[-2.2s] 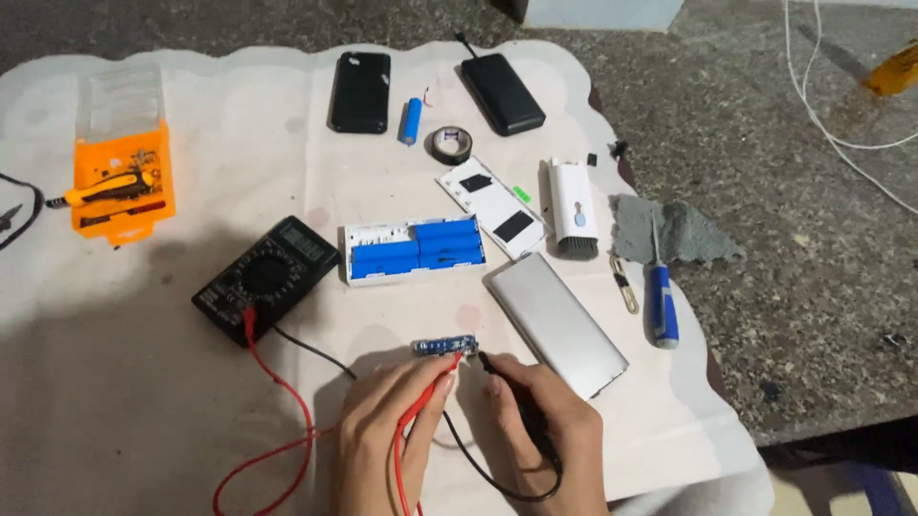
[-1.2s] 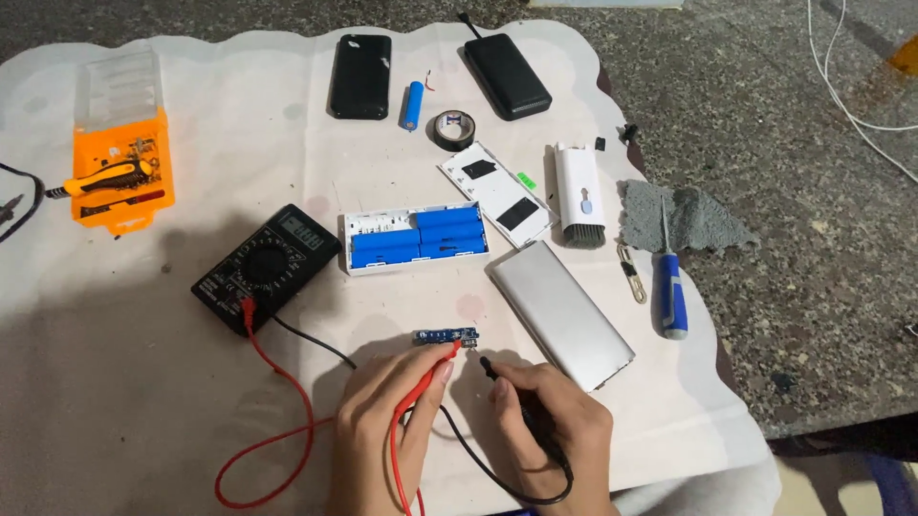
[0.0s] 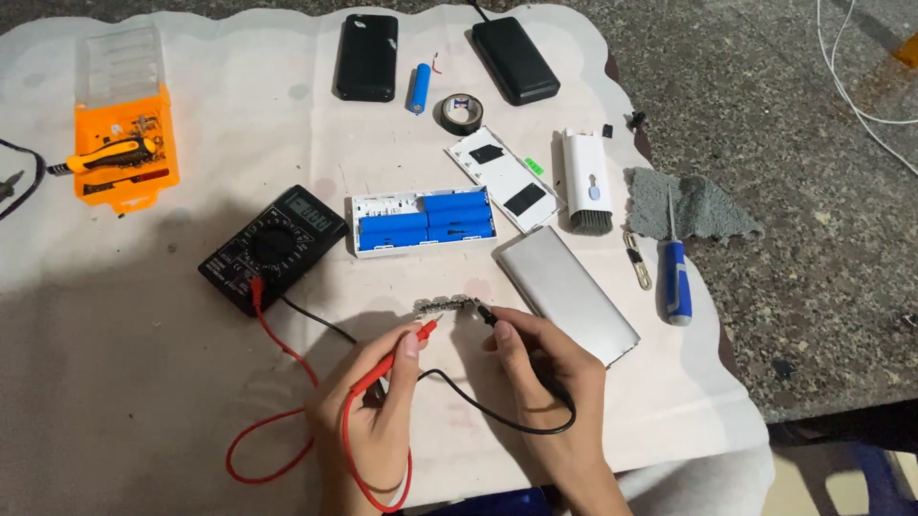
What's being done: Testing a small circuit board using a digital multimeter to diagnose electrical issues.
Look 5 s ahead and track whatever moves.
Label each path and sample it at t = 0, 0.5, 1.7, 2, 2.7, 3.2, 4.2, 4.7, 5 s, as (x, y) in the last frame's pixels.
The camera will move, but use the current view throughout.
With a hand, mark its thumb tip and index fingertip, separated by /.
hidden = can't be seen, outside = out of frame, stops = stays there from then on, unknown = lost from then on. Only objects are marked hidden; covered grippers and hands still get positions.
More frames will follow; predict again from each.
black multimeter probe: (519, 350) (520, 354) (521, 373) (517, 377) (512, 370) (504, 377) (511, 386) (511, 384) (520, 389)
small blue circuit board: (445, 304) (446, 306) (452, 320) (453, 323) (455, 324) (443, 330) (457, 330) stops
left hand: (406, 341)/(417, 330) (408, 341)/(418, 330) (414, 341)/(419, 330) (414, 341)/(417, 329) (424, 348)/(426, 337) (427, 349)/(429, 340) (414, 346)/(420, 348) stops
right hand: (501, 329)/(487, 318) (500, 334)/(489, 318) (503, 355)/(488, 346) (495, 361)/(482, 350) (489, 357)/(474, 339) (479, 368)/(467, 351) (486, 372)/(477, 363) (487, 370)/(477, 367) (497, 371)/(487, 369)

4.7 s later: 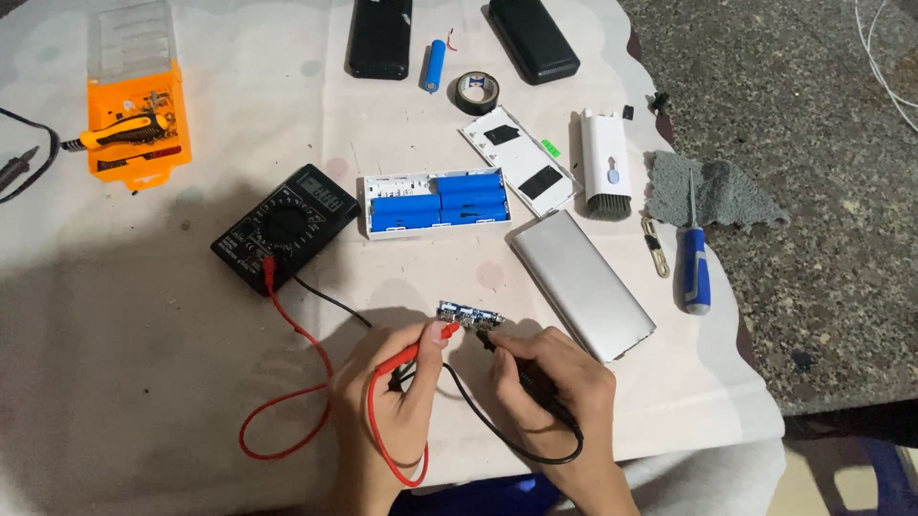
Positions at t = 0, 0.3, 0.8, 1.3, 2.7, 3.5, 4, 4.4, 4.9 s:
red multimeter probe: (410, 351) (409, 352) (410, 352) (409, 351) (397, 353) (417, 358) (393, 350) (434, 346) (435, 347)
black multimeter probe: (524, 370) (533, 375) (541, 378) (534, 373) (535, 373) (524, 371) (538, 366) (534, 357) (537, 359)
left hand: (431, 333)/(438, 327) (430, 332)/(437, 330) (432, 332)/(437, 332) (427, 331)/(434, 331) (412, 329)/(418, 333) (429, 333)/(436, 331) (413, 322)/(427, 316) (454, 334)/(457, 324) (457, 332)/(458, 322)
right hand: (499, 355)/(489, 352) (509, 356)/(499, 354) (523, 355)/(511, 358) (517, 355)/(505, 355) (519, 355)/(506, 357) (502, 354)/(492, 352) (522, 348)/(510, 346) (509, 341)/(500, 330) (517, 342)/(503, 330)

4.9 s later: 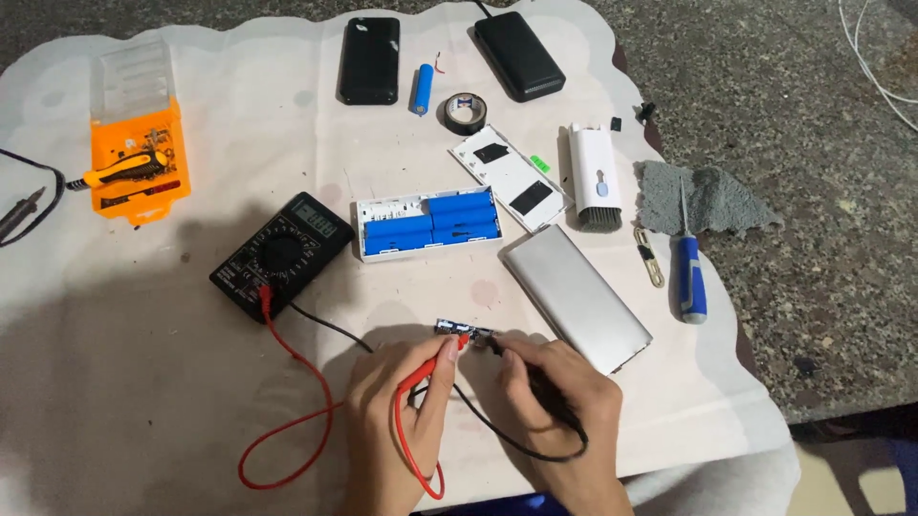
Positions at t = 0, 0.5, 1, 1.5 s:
black multimeter probe: (531, 376) (549, 385) stops
right hand: (510, 359)/(496, 347) (533, 361)/(523, 360) stops

